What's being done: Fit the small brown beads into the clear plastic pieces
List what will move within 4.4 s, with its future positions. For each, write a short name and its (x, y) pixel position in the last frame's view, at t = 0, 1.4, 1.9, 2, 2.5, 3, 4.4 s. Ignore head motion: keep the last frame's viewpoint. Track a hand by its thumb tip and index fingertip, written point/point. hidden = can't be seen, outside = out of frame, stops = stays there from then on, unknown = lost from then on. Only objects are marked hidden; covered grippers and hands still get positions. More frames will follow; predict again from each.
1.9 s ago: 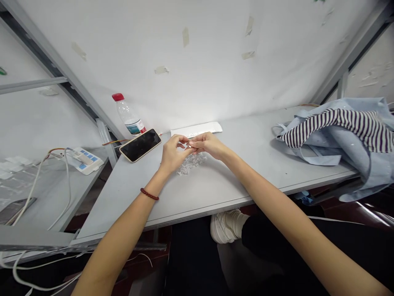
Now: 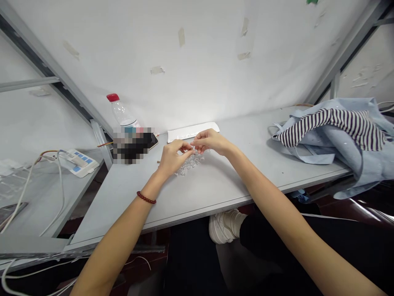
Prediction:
clear plastic piece: (194, 147) (198, 151) (192, 149) (191, 147) (190, 147) (205, 148) hidden
left hand: (195, 151)/(192, 150) (197, 154)/(195, 153) (192, 150)/(188, 149) (194, 151)/(190, 144) (194, 150)/(191, 145) (162, 153)/(161, 153) (162, 154)/(162, 157)
right hand: (191, 145)/(197, 147) (198, 148)/(200, 153) (192, 151)/(194, 156) (191, 146)/(195, 153) (189, 148)/(196, 152) (207, 150)/(214, 148) (191, 148)/(187, 151)

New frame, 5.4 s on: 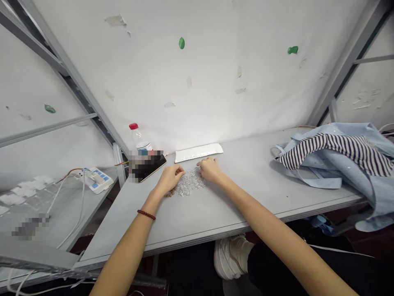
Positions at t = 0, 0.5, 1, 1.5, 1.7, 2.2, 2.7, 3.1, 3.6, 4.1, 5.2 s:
clear plastic piece: hidden hidden hidden hidden hidden (192, 164) (193, 168) (192, 170) (199, 169) hidden hidden
left hand: (185, 172)/(184, 174) (191, 173)/(188, 173) (192, 173)/(189, 173) (193, 171)/(189, 172) (194, 172)/(189, 172) (195, 171)/(192, 169) (198, 175)/(191, 174) (197, 174)/(191, 175) (171, 177)/(170, 175) (171, 184)/(172, 185) (171, 179)/(171, 180)
right hand: (202, 170)/(199, 170) (200, 170)/(197, 169) (200, 172)/(196, 173) (202, 173)/(195, 173) (199, 171)/(194, 169) (193, 164)/(191, 164) (192, 168)/(193, 171) (191, 168)/(192, 172) (200, 169)/(198, 171) (194, 174)/(192, 174) (196, 160)/(196, 161)

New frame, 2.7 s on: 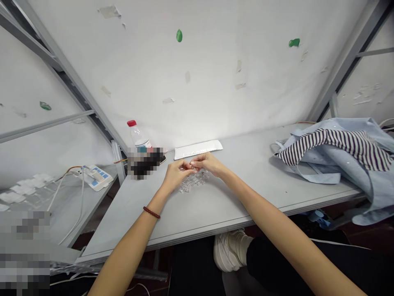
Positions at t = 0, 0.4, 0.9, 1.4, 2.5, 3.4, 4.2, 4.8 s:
left hand: (197, 171)/(191, 171) (196, 171)/(190, 172) (171, 174)/(170, 172) (170, 181)/(171, 182) (170, 176)/(171, 177) (190, 170)/(184, 171) (188, 167)/(180, 176) (173, 179)/(171, 179)
right hand: (191, 165)/(192, 168) (190, 165)/(191, 169) (199, 165)/(198, 168) (193, 171)/(192, 171) (195, 156)/(196, 158) (190, 170)/(186, 175) (189, 171)/(185, 176) (194, 167)/(191, 169)

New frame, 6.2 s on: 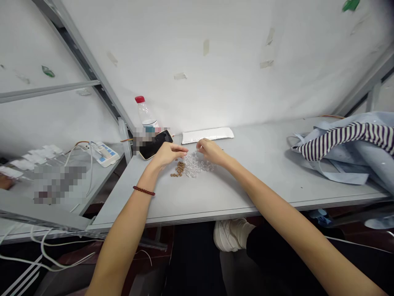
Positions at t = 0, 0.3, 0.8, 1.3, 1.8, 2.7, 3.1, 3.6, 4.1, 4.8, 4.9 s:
left hand: (187, 155)/(188, 152) (195, 151)/(189, 150) (195, 149)/(190, 156) (176, 155)/(176, 153) (178, 161)/(179, 161) (191, 151)/(189, 152) (191, 147)/(190, 149) (194, 148)/(193, 151) (179, 161)/(180, 162) stops

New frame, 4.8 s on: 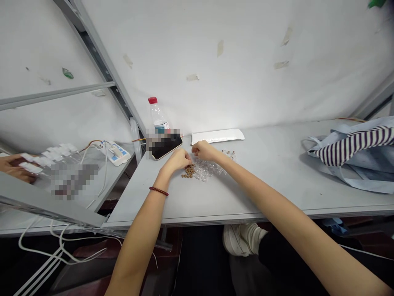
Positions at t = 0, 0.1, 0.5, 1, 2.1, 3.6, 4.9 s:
clear plastic piece: hidden (199, 149) (204, 147) (206, 146) hidden hidden hidden
left hand: (191, 163)/(191, 166) (191, 162)/(191, 165) (203, 145)/(202, 147) (206, 146)/(206, 147) (191, 164)/(192, 165) (199, 149)/(200, 148) (206, 143)/(205, 144)
right hand: (198, 154)/(193, 156) (202, 153)/(197, 153) (206, 151)/(206, 148) (207, 148)/(211, 146) unknown

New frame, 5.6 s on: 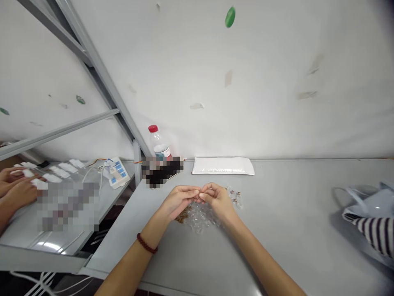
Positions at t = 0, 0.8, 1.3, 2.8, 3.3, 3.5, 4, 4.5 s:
clear plastic piece: (199, 193) (196, 193) (190, 202) hidden hidden hidden hidden hidden
small brown bead: (199, 192) (196, 193) (189, 202) hidden hidden hidden hidden hidden
left hand: (200, 192)/(202, 192) (197, 194)/(197, 194) (189, 203)/(186, 202) (189, 207)/(188, 207) (192, 203)/(191, 204) (193, 204)/(192, 204) (192, 209)/(191, 211) (190, 208)/(193, 207)
right hand: (198, 194)/(203, 193) (194, 194)/(199, 193) (190, 203)/(191, 206) (208, 184)/(208, 188) (214, 189)/(210, 190) (212, 190)/(207, 190) (199, 199)/(193, 203) (196, 195)/(192, 195)

